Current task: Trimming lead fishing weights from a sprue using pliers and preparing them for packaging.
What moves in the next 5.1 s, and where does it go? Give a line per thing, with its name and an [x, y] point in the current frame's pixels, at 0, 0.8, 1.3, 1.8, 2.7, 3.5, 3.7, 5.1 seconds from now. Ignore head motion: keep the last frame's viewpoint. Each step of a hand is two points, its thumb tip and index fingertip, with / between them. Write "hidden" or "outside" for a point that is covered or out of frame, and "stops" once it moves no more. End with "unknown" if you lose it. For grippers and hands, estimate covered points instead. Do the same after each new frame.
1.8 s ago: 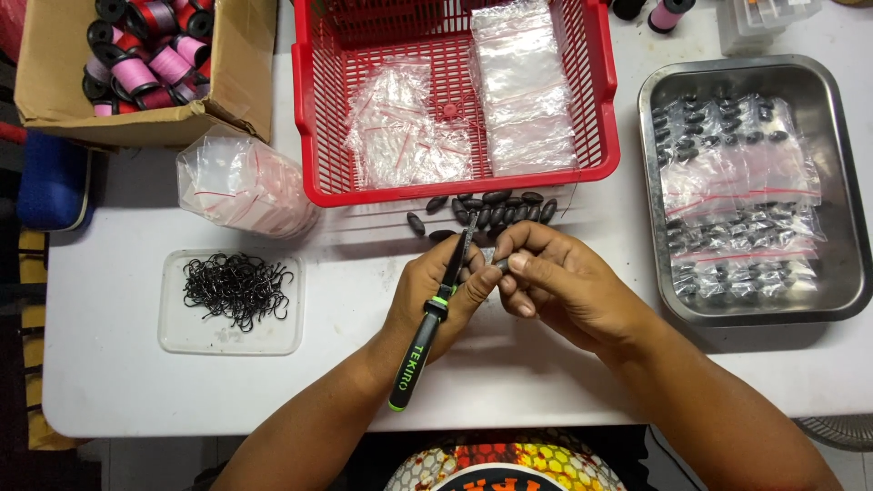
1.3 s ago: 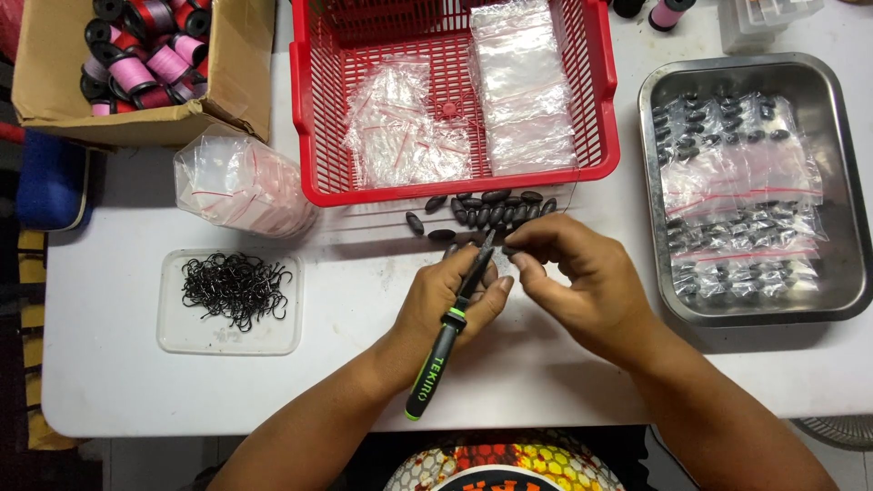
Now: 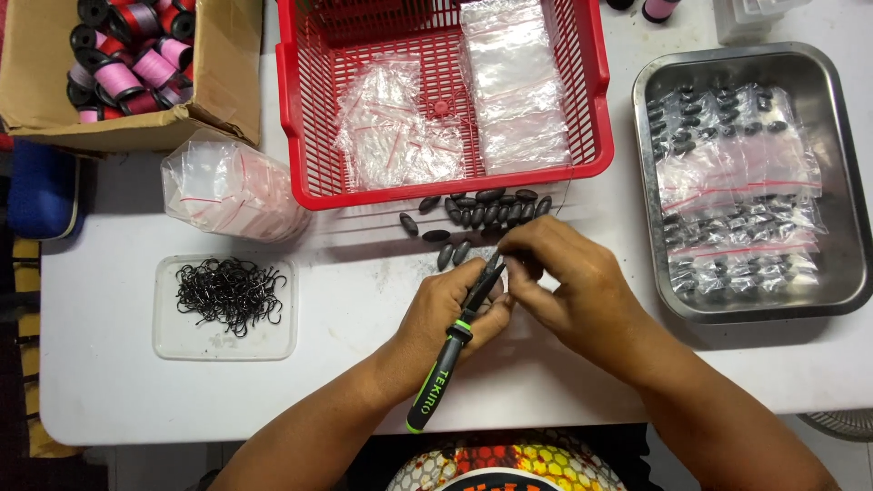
green and black needle-nose pliers: [458, 333] [426, 315] [449, 325] [458, 331] [426, 315] [427, 315] [429, 315] hidden
oval lead fishing weight: [505, 256] [489, 271] [508, 249] [498, 261] [516, 239] [489, 266] [503, 261] [571, 222]
left hand: [506, 303]/[494, 307] [492, 265]/[474, 282] [506, 288]/[489, 295] [504, 305]/[493, 305] [483, 261]/[475, 281] [493, 270]/[471, 285] [494, 269]/[472, 284] outside/[506, 490]
right hand: [507, 259]/[493, 243] [500, 267]/[486, 261] [510, 253]/[502, 231] [500, 263]/[487, 249] [529, 237]/[516, 222] [501, 260]/[485, 255] [517, 253]/[498, 246] [580, 229]/[574, 212]

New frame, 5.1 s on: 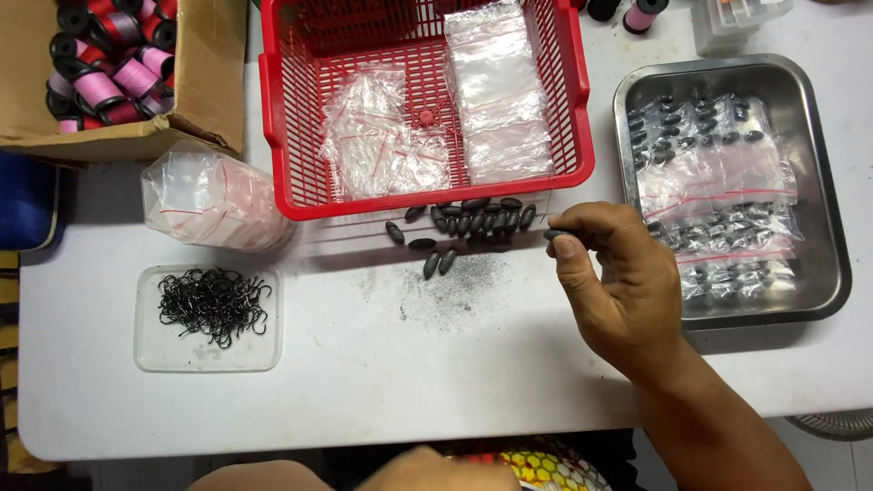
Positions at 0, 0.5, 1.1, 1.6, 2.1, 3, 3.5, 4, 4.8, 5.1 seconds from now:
green and black needle-nose pliers: hidden hidden [401, 400] [442, 329] [440, 334] [440, 337] [427, 333] [438, 338] stops
oval lead fishing weight: [557, 235] [560, 221] [564, 218] [521, 238] [489, 256] [485, 269] [504, 250] [485, 276] [512, 239] [511, 240]
right hand: [565, 242]/[559, 225] [567, 227]/[563, 216] [574, 219]/[563, 210] [531, 242]/[524, 226] [493, 257]/[481, 242] [488, 268]/[479, 253] [513, 248]/[500, 235] [482, 276]/[473, 260] [527, 232]/[511, 222] [522, 231]/[503, 226]

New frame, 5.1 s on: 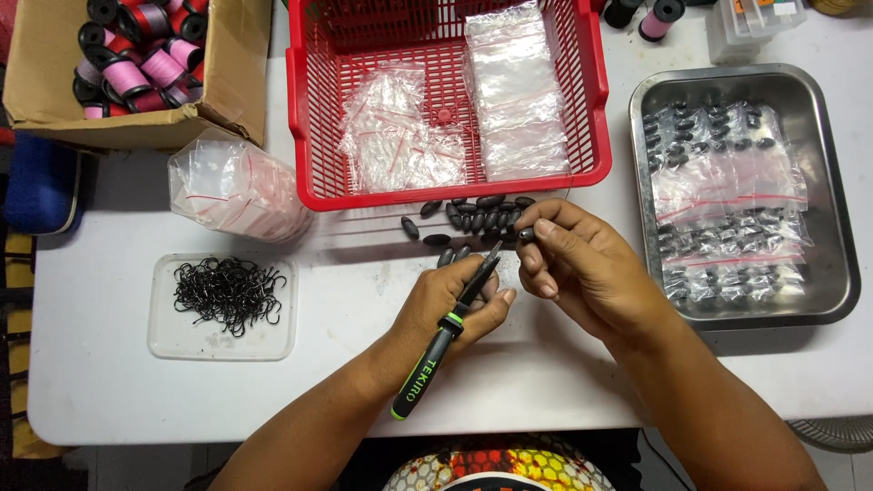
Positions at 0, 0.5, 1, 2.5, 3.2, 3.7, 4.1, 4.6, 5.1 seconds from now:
green and black needle-nose pliers: [450, 325] [451, 326] [362, 295] [332, 294] [362, 292] [378, 296] [412, 303] [419, 305] [420, 305]
oval lead fishing weight: [527, 235] [514, 245] hidden [460, 256] [493, 249] [508, 238] [501, 245] [491, 265] [502, 262]
left hand: [510, 292]/[493, 302] [510, 296]/[495, 304] [433, 238]/[425, 264] [401, 231]/[400, 256] [427, 236]/[421, 263] [442, 243]/[431, 270] [472, 255]/[456, 279] [489, 267]/[465, 284] [490, 266]/[466, 284]
right hand: [538, 225]/[519, 220] [526, 249]/[513, 239] [534, 227]/[523, 221] [460, 260]/[451, 245] [496, 255]/[482, 239] [512, 231]/[503, 219] [507, 236]/[490, 231] [495, 256]/[478, 255] [510, 250]/[492, 245]

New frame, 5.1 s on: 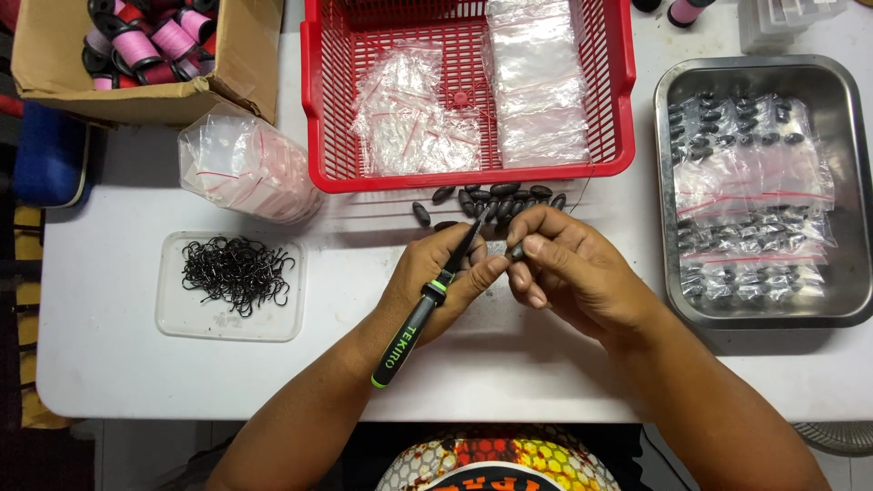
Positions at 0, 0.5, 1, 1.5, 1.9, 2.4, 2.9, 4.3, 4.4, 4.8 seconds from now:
green and black needle-nose pliers: [432, 293] [462, 323] [395, 302] [376, 278] [371, 271] [380, 269] [364, 255] stops
oval lead fishing weight: [517, 252] [517, 245] [598, 212] [630, 192] [630, 194] [628, 187] [593, 200] [462, 172] [465, 171] [495, 203]
left hand: [505, 256]/[479, 273] [532, 294]/[494, 288] [402, 286]/[409, 256] [356, 280]/[361, 258] [353, 262]/[369, 227] [364, 256]/[380, 240] [484, 231]/[478, 224] [464, 180]/[473, 152] [467, 180]/[473, 151] [499, 219]/[492, 197]
right hand: [526, 240]/[506, 235] [524, 248]/[514, 226] [597, 216]/[600, 197] [617, 204]/[635, 185] [618, 203]/[629, 186] [618, 198]/[625, 182] [586, 211]/[595, 196] unknown

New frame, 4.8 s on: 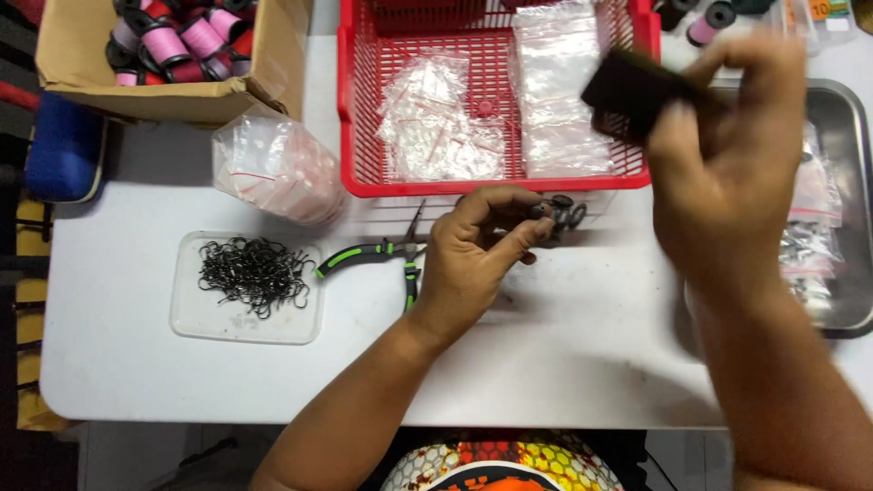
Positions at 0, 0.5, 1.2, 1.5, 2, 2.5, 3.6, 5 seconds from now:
oval lead fishing weight: [540, 213] [554, 225] [569, 246] hidden hidden hidden hidden [563, 238]
dark gray piece of sandpaper: [641, 95] [631, 228] [585, 245] [586, 248] [597, 239] [592, 244] [580, 258] [610, 222]
left hand: [543, 228]/[537, 206] [563, 242]/[552, 219] [571, 259]/[569, 242] [573, 257]/[573, 236] [579, 256]/[582, 236] [575, 252]/[584, 237] [573, 261]/[562, 243] [562, 238]/[558, 231]
right hand: [668, 113]/[682, 64] [624, 241]/[650, 212] [591, 266]/[581, 241] [606, 250]/[587, 229] [610, 247]/[587, 231] [602, 249]/[583, 234] [604, 257]/[577, 241] [625, 232]/[607, 203]

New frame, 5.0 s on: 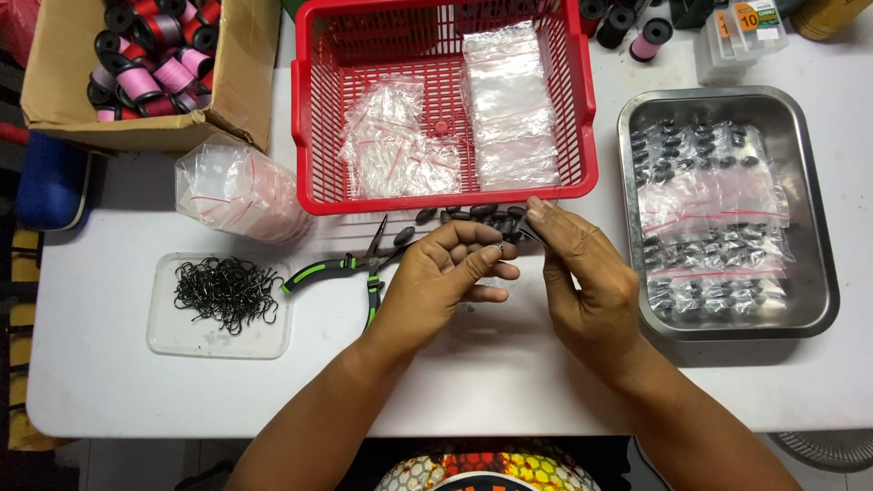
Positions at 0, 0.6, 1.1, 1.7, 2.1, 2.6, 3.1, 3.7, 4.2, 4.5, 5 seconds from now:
dark gray piece of sandpaper: [532, 229] [530, 230] [527, 232] [531, 232] [532, 232] [517, 243] [526, 239] [521, 233] [514, 253] [507, 273] [514, 253]
left hand: [496, 246]/[497, 240] [488, 242]/[500, 231] [495, 250]/[503, 235] [505, 258]/[507, 243] [501, 253]/[508, 240] [502, 257]/[510, 243] [501, 259]/[508, 241] [503, 264]/[504, 243] stops
right hand: [548, 237]/[526, 211] [546, 240]/[524, 214] [543, 241]/[520, 215] [544, 247]/[526, 216] [546, 243]/[528, 210] [532, 262]/[503, 241] [540, 254]/[511, 235] [542, 248]/[518, 228] [537, 271]/[517, 244] [532, 268]/[506, 250] [526, 261]/[506, 245]

